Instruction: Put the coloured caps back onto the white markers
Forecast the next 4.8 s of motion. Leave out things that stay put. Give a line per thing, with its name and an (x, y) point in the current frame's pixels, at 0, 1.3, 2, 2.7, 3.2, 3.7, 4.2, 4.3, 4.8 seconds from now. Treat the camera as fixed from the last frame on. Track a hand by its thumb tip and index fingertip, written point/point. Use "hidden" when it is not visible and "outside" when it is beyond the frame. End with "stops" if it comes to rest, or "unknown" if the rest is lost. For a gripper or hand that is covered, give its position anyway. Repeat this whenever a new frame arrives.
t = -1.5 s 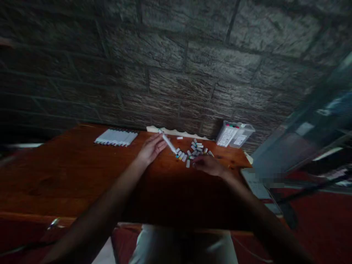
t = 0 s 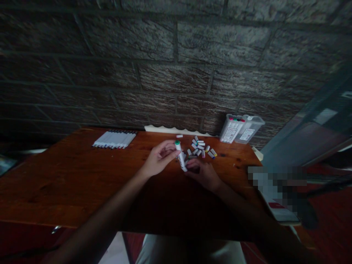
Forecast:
white marker with green ends: (180, 155) (189, 158) (194, 174) (204, 166) (203, 168) (190, 146) (183, 147) stops
left hand: (179, 154)/(178, 145) (189, 163)/(190, 157) (160, 141)/(161, 144) (162, 141)/(162, 144) (165, 145)/(165, 145) (167, 146)/(170, 149) (169, 142)/(171, 146) (167, 142)/(170, 145) (166, 144)/(166, 145)
right hand: (186, 174)/(186, 166) (194, 153)/(189, 144) (189, 149)/(187, 155) (203, 147)/(209, 161) (212, 142)/(209, 155) (208, 142)/(204, 151) (195, 155)/(195, 149) stops

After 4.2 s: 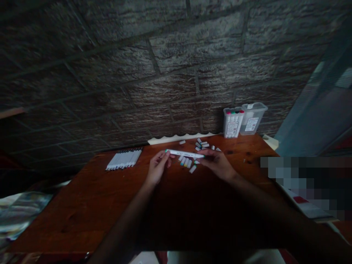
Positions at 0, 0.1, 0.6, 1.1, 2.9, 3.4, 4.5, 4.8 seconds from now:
white marker with green ends: (185, 154) (185, 154) (183, 154) (183, 153) (227, 119) hidden hidden hidden
left hand: (170, 153)/(173, 156) (168, 153)/(172, 155) (167, 155)/(168, 156) (166, 155)/(168, 152) stops
right hand: (198, 160)/(197, 154) (198, 160)/(197, 153) (198, 160)/(196, 152) (200, 157)/(198, 150) (228, 103)/(229, 101) (241, 99)/(239, 100) (237, 114)/(239, 113) (236, 114)/(238, 112)

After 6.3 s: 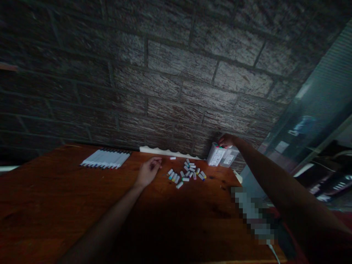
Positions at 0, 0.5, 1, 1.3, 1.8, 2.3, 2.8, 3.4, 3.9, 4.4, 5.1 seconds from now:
white marker with dark nib: hidden hidden hidden hidden (128, 160) (159, 161) (164, 156) (163, 160) (164, 162) stops
left hand: (161, 162)/(162, 160) (161, 163)/(162, 160) (162, 163)/(163, 160) (162, 163)/(163, 161) (131, 162)/(127, 159) (158, 165)/(156, 163) (164, 162)/(164, 157) (164, 164)/(165, 157) (166, 166)/(168, 160) (170, 168)/(172, 162) (170, 166)/(169, 160)

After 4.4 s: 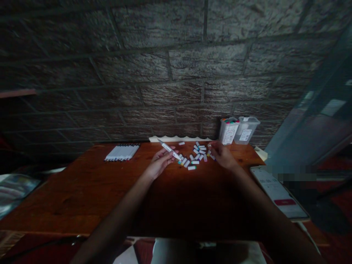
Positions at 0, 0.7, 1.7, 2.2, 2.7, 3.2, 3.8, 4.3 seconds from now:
white marker with dark nib: (170, 150) (168, 149) (180, 152) (182, 149) (182, 155) (183, 156) (185, 156) (187, 158)
dark-tipped marker cap: (210, 145) (209, 142) (192, 162) (196, 160) (195, 162) (195, 162) (195, 161) hidden
left hand: (173, 153)/(175, 147) (172, 152)/(172, 146) (182, 154)/(182, 148) (185, 151)/(184, 146) (184, 158)/(184, 151) (181, 155)/(185, 153) (183, 158)/(183, 154) (186, 158)/(185, 161)
right hand: (210, 148)/(209, 145) (211, 148)/(210, 142) (192, 169)/(191, 163) (195, 164)/(195, 160) (195, 168)/(192, 163) (193, 165)/(191, 161) stops

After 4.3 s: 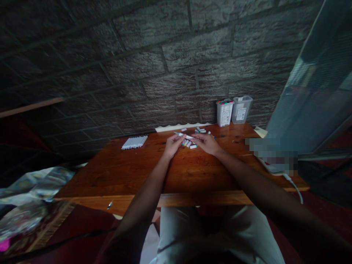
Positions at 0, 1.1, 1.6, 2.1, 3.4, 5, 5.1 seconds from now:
white marker with dark nib: (186, 136) (199, 132) (202, 124) hidden (200, 127) hidden (201, 128)
left hand: (186, 136)/(185, 140) (179, 133)/(182, 137) stops
right hand: (192, 140)/(189, 139) (199, 131)/(199, 138) (202, 128)/(200, 130) unknown

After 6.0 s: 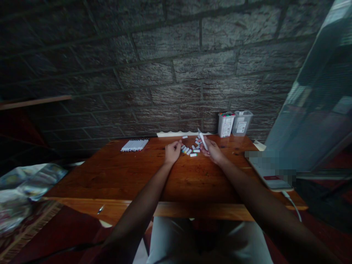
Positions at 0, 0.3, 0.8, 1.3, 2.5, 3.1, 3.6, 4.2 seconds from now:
right hand: (204, 137)/(199, 142) (205, 134)/(202, 143) (203, 135)/(205, 146) (203, 137)/(202, 138) unknown

